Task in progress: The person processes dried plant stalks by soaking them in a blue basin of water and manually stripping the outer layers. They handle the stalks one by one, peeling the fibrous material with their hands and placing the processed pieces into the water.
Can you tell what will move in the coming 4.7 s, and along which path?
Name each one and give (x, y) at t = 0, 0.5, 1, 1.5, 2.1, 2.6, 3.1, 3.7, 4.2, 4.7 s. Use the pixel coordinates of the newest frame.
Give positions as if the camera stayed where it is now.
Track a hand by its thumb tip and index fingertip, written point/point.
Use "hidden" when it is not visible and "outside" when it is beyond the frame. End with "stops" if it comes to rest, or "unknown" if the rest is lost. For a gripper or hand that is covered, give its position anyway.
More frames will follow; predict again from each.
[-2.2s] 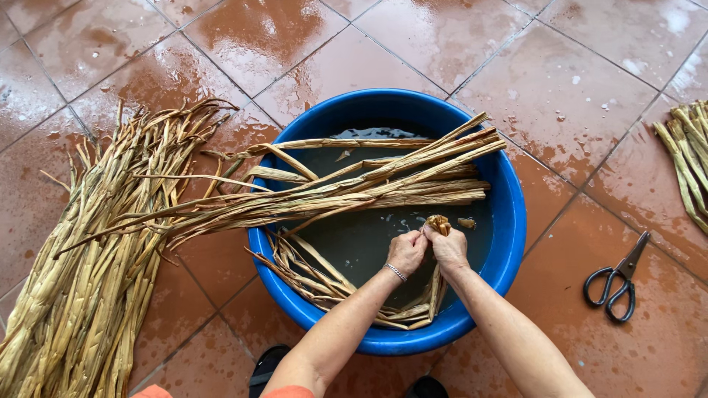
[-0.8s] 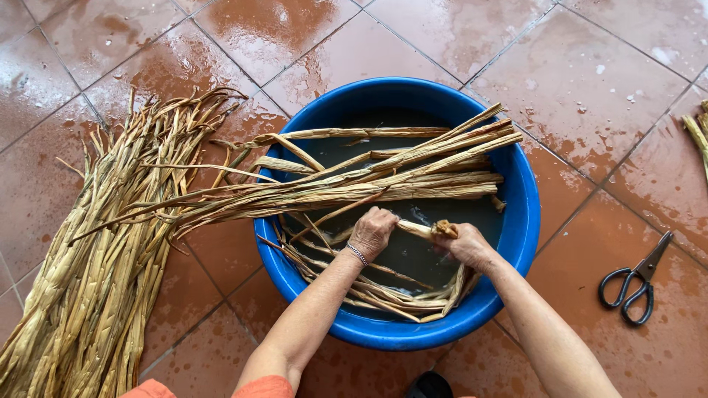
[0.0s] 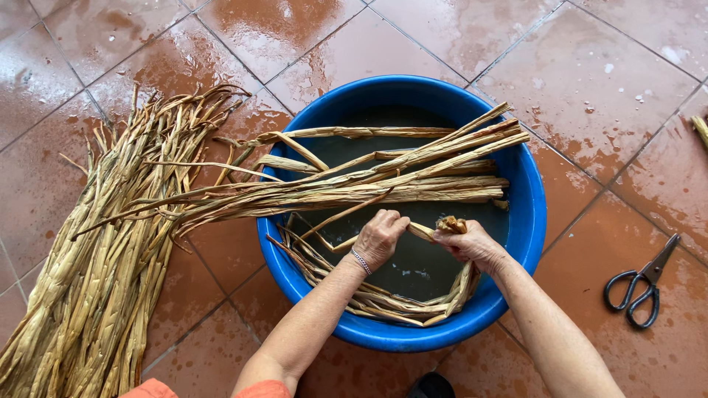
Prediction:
left hand: (399, 227)/(407, 219) (414, 239)/(413, 244) (420, 246)/(422, 242) (416, 242)/(416, 240) (397, 236)/(402, 229) (392, 229)/(393, 231) (401, 230)/(400, 222) (409, 236)/(409, 235) (412, 239)/(413, 240) (378, 229)/(387, 216)
right hand: (433, 236)/(438, 240) (431, 236)/(434, 235) (428, 239)/(429, 235) (432, 238)/(435, 236) (438, 232)/(432, 223) (431, 244)/(431, 244) (428, 236)/(436, 242) (427, 236)/(430, 234) (420, 243)/(419, 239) (455, 219)/(457, 221)

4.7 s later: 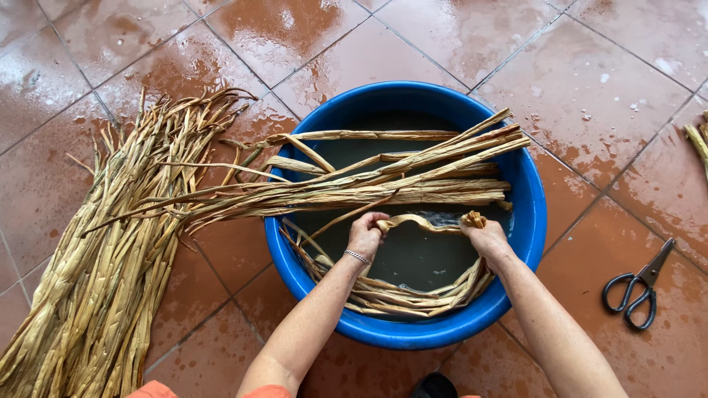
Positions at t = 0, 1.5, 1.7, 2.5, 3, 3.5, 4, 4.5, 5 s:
bunch of wet tan stalks: (431, 302) (430, 275) (421, 267) (534, 240) (534, 249) (416, 294) (414, 285) (418, 293) (419, 306)
single long tan stalk: hidden hidden hidden hidden hidden hidden hidden (376, 208) (353, 210)
left hand: (381, 231)/(390, 218) (468, 233)/(465, 242) (491, 234)/(482, 240) (423, 277)/(417, 276) (328, 262)/(332, 252) (375, 268)/(363, 256) (393, 226)/(397, 224) (398, 223)/(406, 214) (384, 243)/(386, 214)
right hand: (458, 223)/(459, 225) (492, 200)/(481, 205) (530, 184)/(519, 190) (702, 201)/(692, 203) (705, 184)/(680, 192) (482, 206)/(476, 215) (475, 186)/(484, 192) (483, 196)/(485, 201) (455, 217)/(459, 218)

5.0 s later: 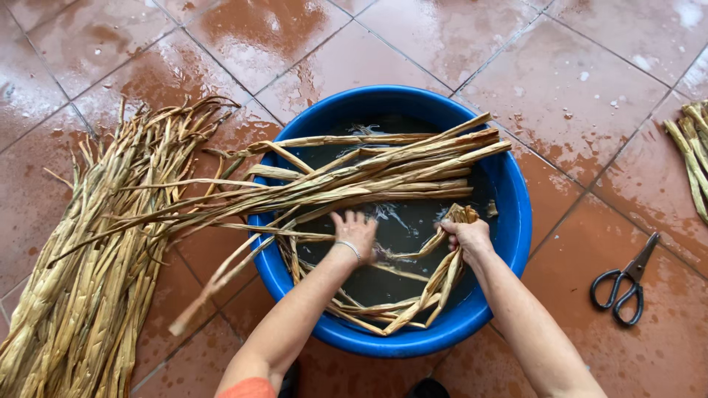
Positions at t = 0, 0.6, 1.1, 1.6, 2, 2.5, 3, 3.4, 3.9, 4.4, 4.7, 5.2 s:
bunch of wet tan stalks: (409, 312) (414, 309) (431, 292) (481, 245) (525, 232) (538, 235) (552, 215) (551, 223) (518, 170) (416, 247) (419, 257) (415, 247)
left hand: (372, 250)/(374, 220) (443, 225)/(441, 231) (478, 214)/(469, 225) (473, 260)/(461, 266) (397, 294)/(386, 298) (359, 267)/(360, 263) (558, 269)/(569, 168) (489, 254)/(484, 243) (429, 204)/(416, 189) (346, 271)/(353, 263) (344, 260)/(349, 254) (332, 260)/(333, 256)
right hand: (442, 221)/(447, 222) (448, 213)/(441, 209) (492, 182)/(492, 187) (585, 168)/(589, 170) (663, 189)/(668, 189) (703, 193)/(695, 192) outside/(694, 116) (695, 91)/(690, 114) (562, 172)/(566, 176) (445, 223)/(445, 221) (401, 282)/(388, 269) (488, 172)/(484, 179)

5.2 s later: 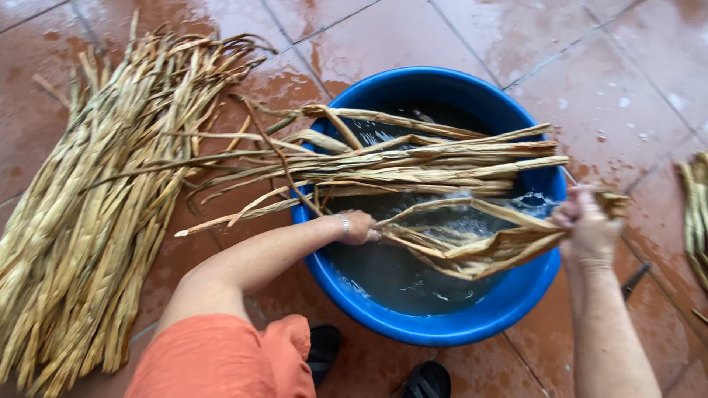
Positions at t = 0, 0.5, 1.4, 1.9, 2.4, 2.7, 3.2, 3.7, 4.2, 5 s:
bunch of wet tan stalks: (481, 243) (509, 254) (505, 237) (502, 232) (489, 242) (457, 236) (424, 245) (431, 249) (409, 242) (402, 246)
left hand: (381, 237)/(376, 231) (377, 235)/(379, 231) (410, 263)/(401, 257) (358, 235)/(353, 233) (466, 264)/(471, 208) (414, 240)/(421, 224) (398, 254)/(399, 239) (417, 270)/(421, 254) (396, 253)/(390, 241) (416, 257)/(413, 249)
right hand: (585, 189)/(580, 194) (659, 233)/(684, 240) (477, 236)/(476, 234) (485, 227)/(483, 229) (413, 242)/(410, 233) (369, 247)/(370, 236) (453, 219)/(448, 219) (466, 227)/(452, 238) (481, 216)/(470, 217) (485, 220)/(484, 219)

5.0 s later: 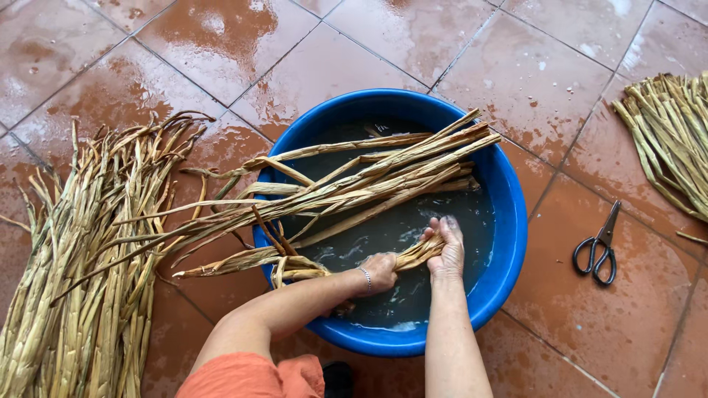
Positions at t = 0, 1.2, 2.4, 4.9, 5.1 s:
bunch of wet tan stalks: (382, 268) (365, 291) (358, 256) (53, 355) (54, 357)
left hand: (398, 274)/(394, 266) (415, 268)/(411, 262) (399, 150)/(409, 156) outside outside
right hand: (447, 218)/(446, 216) (429, 223)/(434, 220) (372, 229)/(365, 205) (344, 238)/(347, 230) (381, 256)/(383, 249)

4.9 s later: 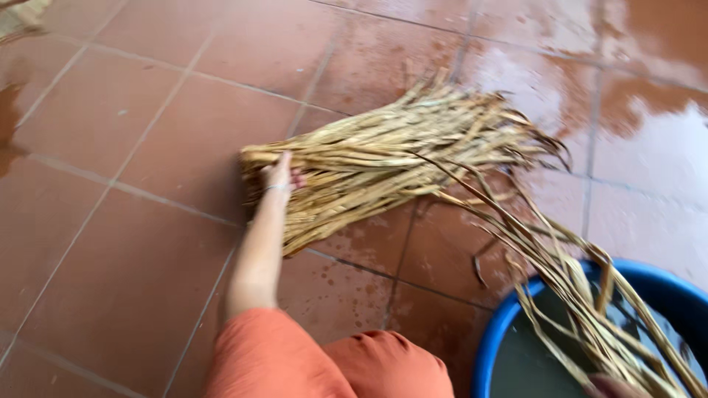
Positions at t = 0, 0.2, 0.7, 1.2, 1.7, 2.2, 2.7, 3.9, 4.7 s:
single long tan stalk: (559, 354) (559, 354) (559, 354) (534, 365) (554, 345) (558, 344) (511, 361) (499, 378) (491, 360)
left hand: (289, 151)/(288, 163) (289, 161)/(297, 192) outside/(613, 395) outside outside outside outside outside outside
right hand: (572, 378)/(577, 375) outside outside outside outside outside outside outside outside

